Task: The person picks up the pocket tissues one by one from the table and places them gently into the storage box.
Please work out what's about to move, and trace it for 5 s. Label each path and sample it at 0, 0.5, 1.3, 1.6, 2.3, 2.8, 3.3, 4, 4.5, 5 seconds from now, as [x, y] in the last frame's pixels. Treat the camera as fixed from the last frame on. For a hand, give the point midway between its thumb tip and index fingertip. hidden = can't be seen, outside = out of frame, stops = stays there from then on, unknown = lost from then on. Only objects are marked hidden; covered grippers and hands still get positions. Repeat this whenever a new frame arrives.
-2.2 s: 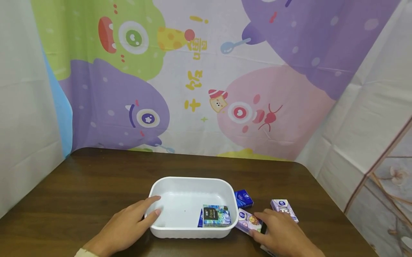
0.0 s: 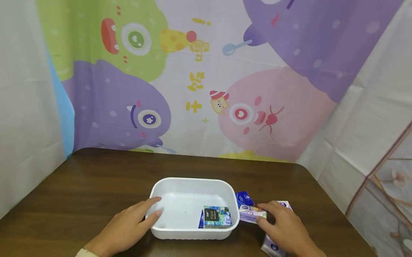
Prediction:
purple tissue pack with orange cartoon: [253, 214] [254, 212] [253, 209] [254, 209] [254, 206] [253, 205] [252, 204] [250, 201] [249, 199] [246, 198]
right hand: [252, 207] [253, 204] [254, 202] [255, 202] [255, 200] [253, 200] [253, 198] stops

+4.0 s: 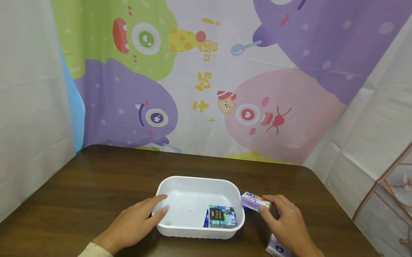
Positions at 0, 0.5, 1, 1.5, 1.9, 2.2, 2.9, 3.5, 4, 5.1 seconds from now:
purple tissue pack with orange cartoon: [256, 202] [254, 200] [251, 199] [249, 199] [247, 198] [246, 198] [241, 197] [236, 195] [235, 194] [224, 191]
right hand: [256, 197] [257, 198] [255, 198] [253, 197] [251, 196] [250, 196] [244, 195] [240, 193] [238, 192] [229, 189]

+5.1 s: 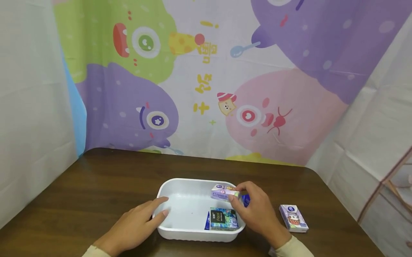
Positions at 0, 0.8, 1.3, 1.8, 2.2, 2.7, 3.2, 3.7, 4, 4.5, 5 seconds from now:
purple tissue pack with orange cartoon: [225, 193] [221, 194] [219, 195] [219, 195] [218, 196] [219, 197] [219, 199] stops
right hand: [230, 191] [226, 192] [224, 192] [223, 192] [222, 192] [221, 193] stops

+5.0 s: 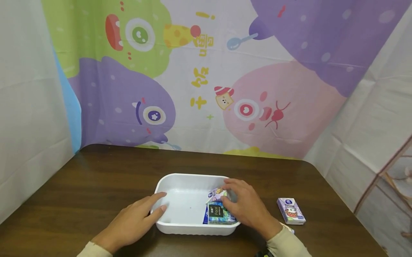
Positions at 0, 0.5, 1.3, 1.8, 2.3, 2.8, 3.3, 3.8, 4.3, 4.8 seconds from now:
right hand: [218, 190] [219, 190] [220, 191] [222, 188] [229, 183] [230, 183] [232, 184] [236, 185] [242, 186] [247, 186]

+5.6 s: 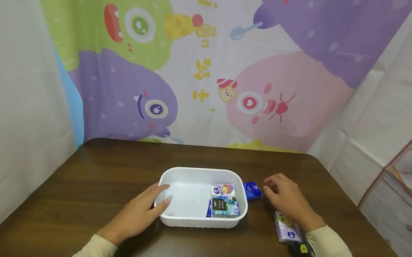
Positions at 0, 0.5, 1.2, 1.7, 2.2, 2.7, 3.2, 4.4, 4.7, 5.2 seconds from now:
purple tissue pack with white and red cartoon: [296, 205] [296, 205] [296, 205] [296, 205] [296, 205] [296, 205] [292, 200] [289, 199] [287, 197] [284, 195]
right hand: [259, 182] [262, 182] [265, 183] [268, 183] [275, 185] [279, 187] [283, 189] [280, 188] [278, 189] [276, 190]

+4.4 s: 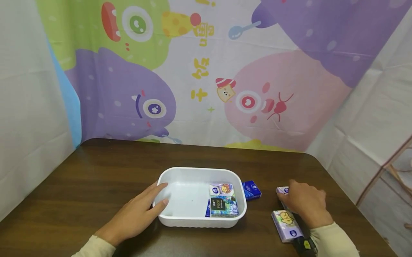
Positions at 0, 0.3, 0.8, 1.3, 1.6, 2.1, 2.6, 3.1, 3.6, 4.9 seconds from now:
purple tissue pack with white and red cartoon: [288, 198] [286, 196] [283, 194] [282, 193] [280, 192] [278, 189] [276, 188] [274, 186] [271, 185] [265, 185]
right hand: [279, 188] [277, 188] [275, 189] [276, 190] [275, 189] [274, 186] [272, 184] [271, 182] [269, 181] [264, 181]

